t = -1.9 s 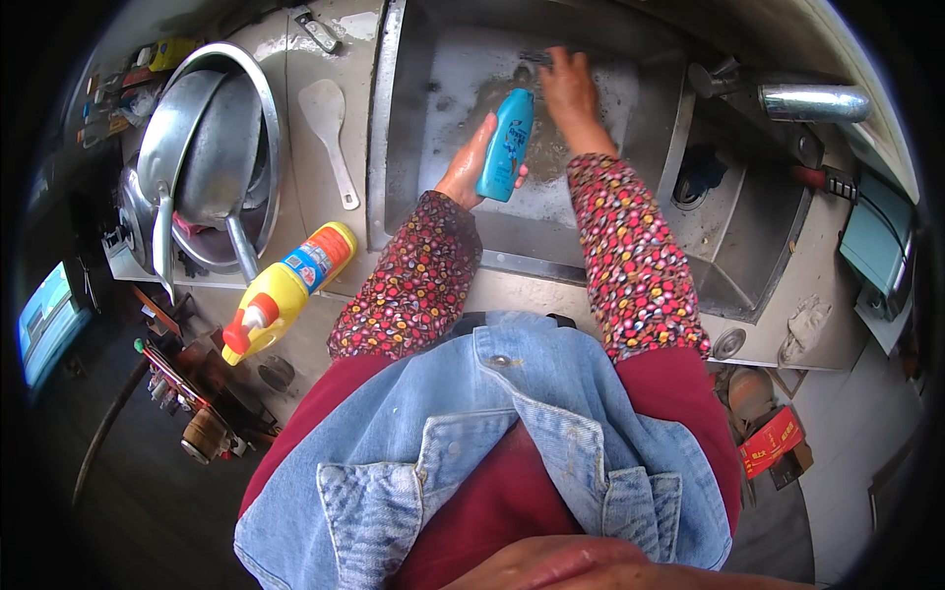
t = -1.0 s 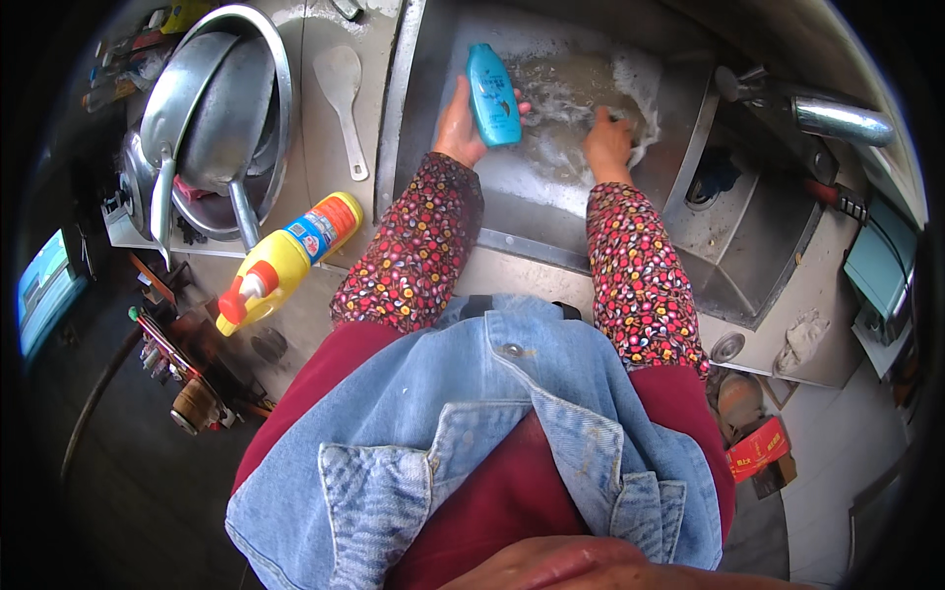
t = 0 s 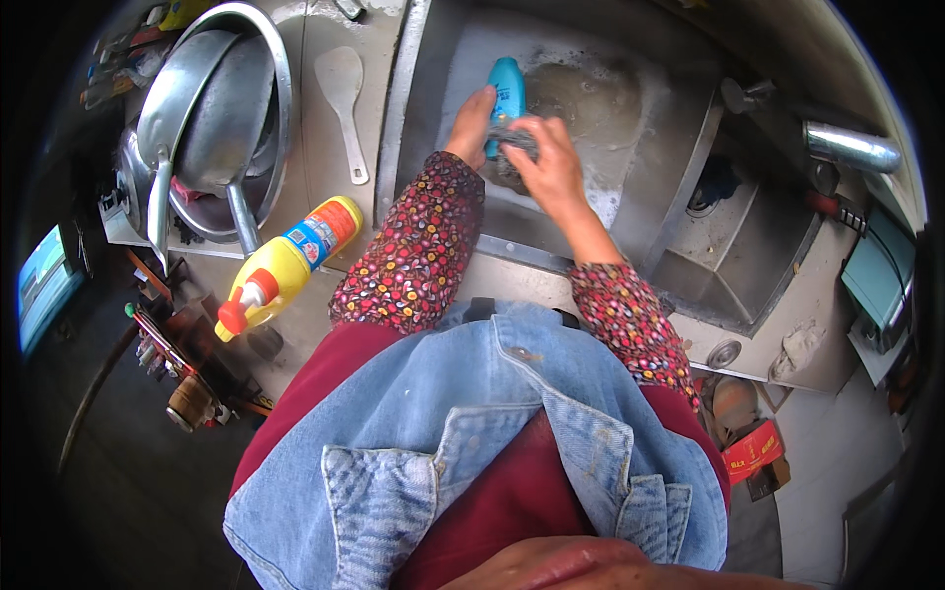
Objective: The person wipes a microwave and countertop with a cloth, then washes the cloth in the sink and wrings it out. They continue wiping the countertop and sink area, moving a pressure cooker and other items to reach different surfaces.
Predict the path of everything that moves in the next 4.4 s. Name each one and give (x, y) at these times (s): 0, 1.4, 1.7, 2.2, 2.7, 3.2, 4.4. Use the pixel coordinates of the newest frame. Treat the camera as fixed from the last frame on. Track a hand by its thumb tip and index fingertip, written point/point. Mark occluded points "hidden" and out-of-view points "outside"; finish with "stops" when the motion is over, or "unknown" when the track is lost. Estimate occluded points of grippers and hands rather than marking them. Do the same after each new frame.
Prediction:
blue shampoo bottle: (505, 103) (536, 121) (511, 101) (526, 115) (513, 72) (488, 89) (542, 118)
steel wool scrubber: (512, 149) (562, 48) (554, 130) (602, 65) (500, 110) (557, 127) (591, 63)
left hand: (493, 89)/(505, 93) (504, 90)/(539, 107) (482, 76)/(525, 90) (501, 84)/(537, 108) (488, 73)/(511, 77) (470, 70)/(500, 86) (523, 95)/(548, 110)
right hand: (518, 140)/(527, 119) (557, 64)/(571, 44) (552, 127)/(561, 113) (598, 70)/(610, 57) (501, 122)/(505, 100) (551, 124)/(559, 113) (587, 75)/(602, 62)

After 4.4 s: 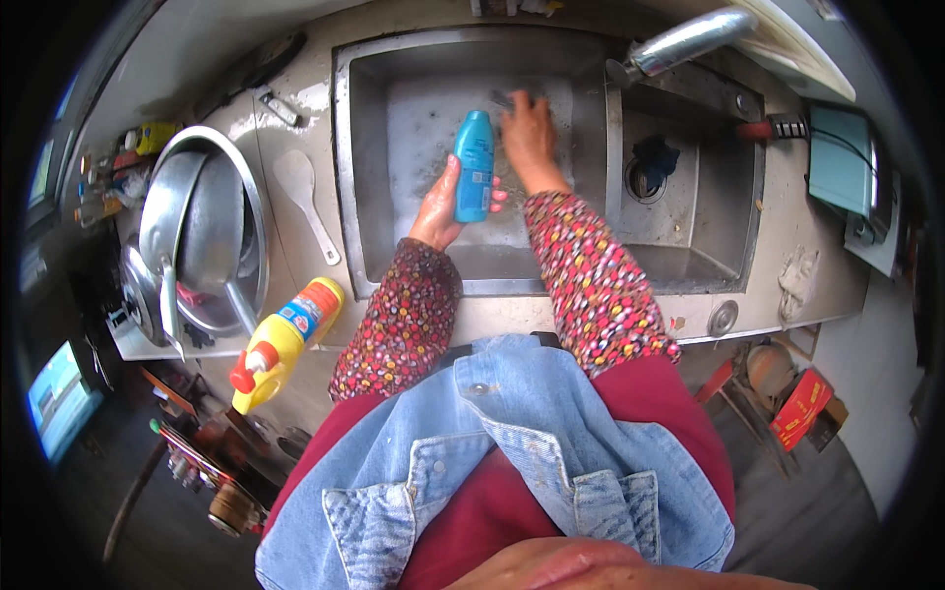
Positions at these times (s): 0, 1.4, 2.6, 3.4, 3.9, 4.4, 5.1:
blue shampoo bottle: (474, 167) (415, 137) (459, 185) (472, 230) (546, 205) (502, 234) (427, 132)
steel wool scrubber: (505, 102) (503, 149) (495, 200) stops
off-white cloth: (797, 282) (797, 282) (797, 282) (778, 264) (781, 277) (547, 181) (504, 214)
left hand: (449, 152)/(480, 158) (391, 138)/(423, 125) (466, 198)/(468, 182) (484, 247)/(476, 222) (554, 247)/(555, 194) (513, 284)/(509, 202) (437, 191)/(448, 165)
right hand: (504, 114)/(513, 97) (493, 148)/(500, 130) (638, 217)/(644, 203) (790, 279)/(788, 281) (789, 311)/(824, 288) (545, 109)/(567, 92) (468, 201)/(486, 130)

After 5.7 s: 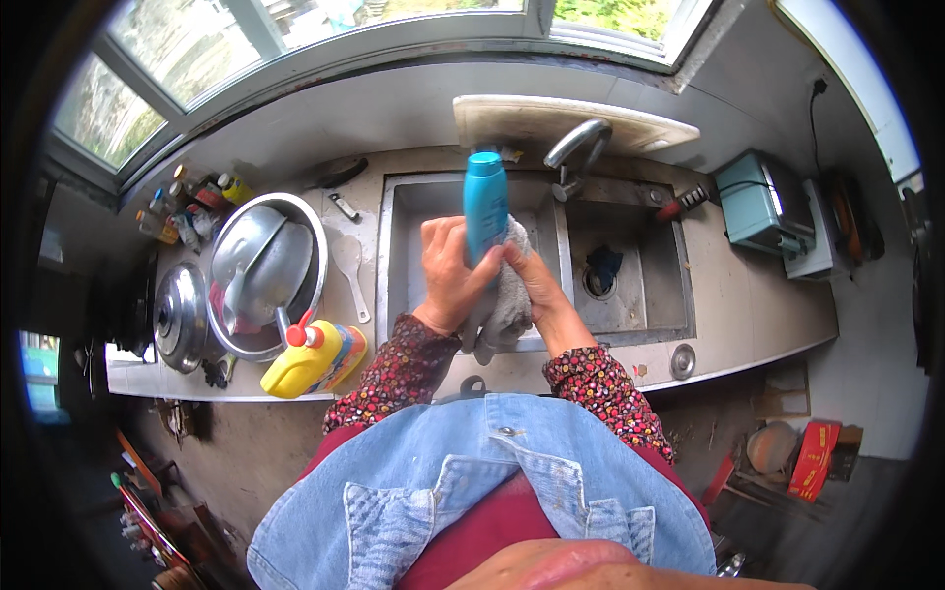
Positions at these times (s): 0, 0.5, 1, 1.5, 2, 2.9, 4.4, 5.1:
blue shampoo bottle: (486, 208) (503, 156) (493, 24) (506, 26) (508, 26) (612, 31) (706, 370) (740, 321)
off-white cloth: (501, 295) (501, 278) (544, 288) (553, 272) (557, 277) (649, 272) (725, 547) (803, 437)
left hand: (497, 249)/(484, 226) (488, 190)/(480, 175) (489, 43)/(483, 28) (497, 44)/(488, 28) (501, 43)/(495, 31) (600, 44)/(600, 35) (699, 385)/(697, 372) (737, 335)/(734, 320)
right hand: (504, 243)/(486, 228) (531, 237)/(509, 224) (540, 285)/(523, 267) (547, 279)/(534, 262) (549, 282)/(537, 264) (599, 272)/(580, 249) (745, 560)/(746, 539) (819, 446)/(811, 430)

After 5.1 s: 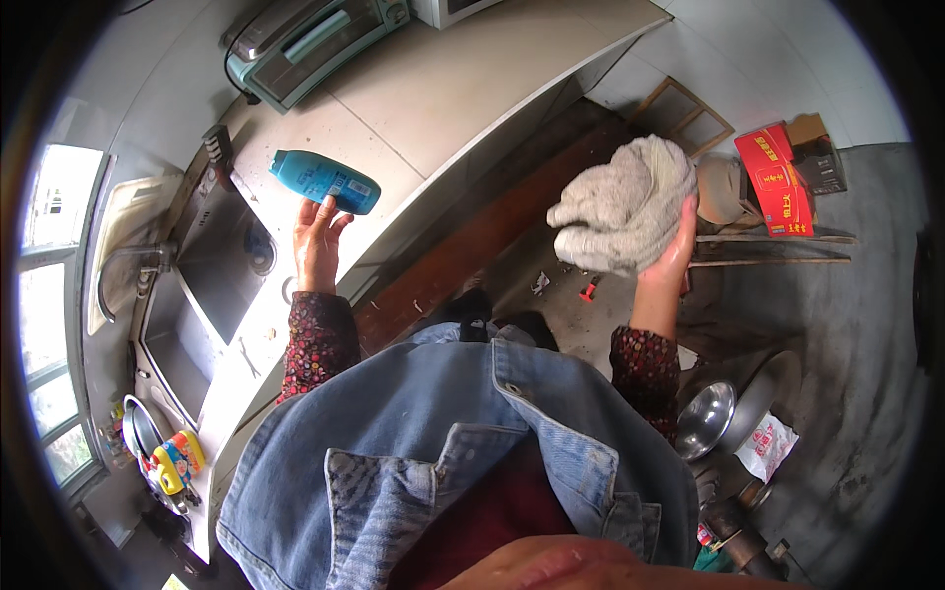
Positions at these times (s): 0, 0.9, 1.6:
blue shampoo bottle: (326, 180) outside outside
off-white cloth: (625, 206) (666, 84) (675, 100)
left hand: (327, 201)/(325, 184) (590, 5)/(580, 1) outside
right hand: (694, 195)/(667, 172) (693, 75)/(664, 67) (701, 98)/(679, 94)

